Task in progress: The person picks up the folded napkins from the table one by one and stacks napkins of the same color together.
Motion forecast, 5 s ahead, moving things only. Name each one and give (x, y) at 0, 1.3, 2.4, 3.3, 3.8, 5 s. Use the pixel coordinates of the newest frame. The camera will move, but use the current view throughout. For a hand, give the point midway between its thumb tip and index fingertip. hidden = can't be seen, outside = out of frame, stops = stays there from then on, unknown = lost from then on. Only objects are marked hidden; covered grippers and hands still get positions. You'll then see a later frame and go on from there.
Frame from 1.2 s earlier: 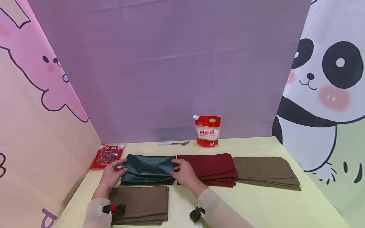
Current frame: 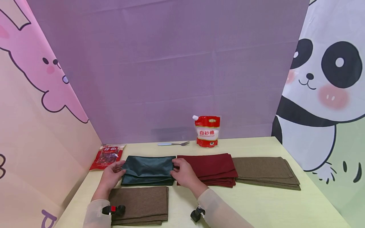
left hand: (135, 164) (134, 165) (130, 176) (124, 184) (125, 187) (130, 187)
right hand: (179, 164) (177, 167) (174, 178) (174, 184) (174, 187) (176, 193)

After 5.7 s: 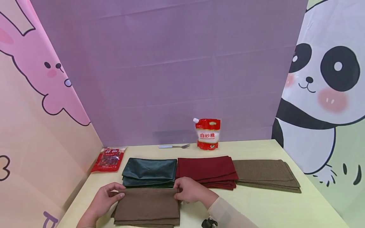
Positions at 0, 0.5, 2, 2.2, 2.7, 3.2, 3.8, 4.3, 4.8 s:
brown folded napkin: (148, 206) (151, 203) (160, 188) (164, 186) (174, 180) (185, 176) (200, 170) (211, 168) (220, 169)
left hand: (134, 188) (137, 187) (142, 182) (146, 179) (156, 175) (167, 170) (180, 167) (193, 165) (201, 164)
right hand: (182, 192) (182, 185) (190, 176) (194, 173) (204, 170) (216, 167) (230, 165) (242, 163) (249, 163)

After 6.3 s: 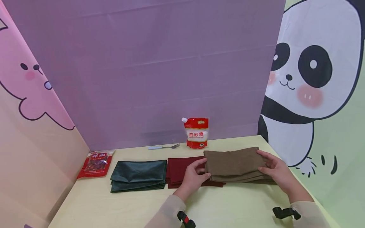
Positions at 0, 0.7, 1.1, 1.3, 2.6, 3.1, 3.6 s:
brown folded napkin: (235, 165) (242, 166) (247, 166) (248, 167) (252, 168) stops
left hand: (215, 164) (224, 165) (228, 169) (231, 171) (237, 175) (236, 174) (234, 172)
right hand: (260, 157) (266, 157) (271, 158) (273, 159) (284, 164) stops

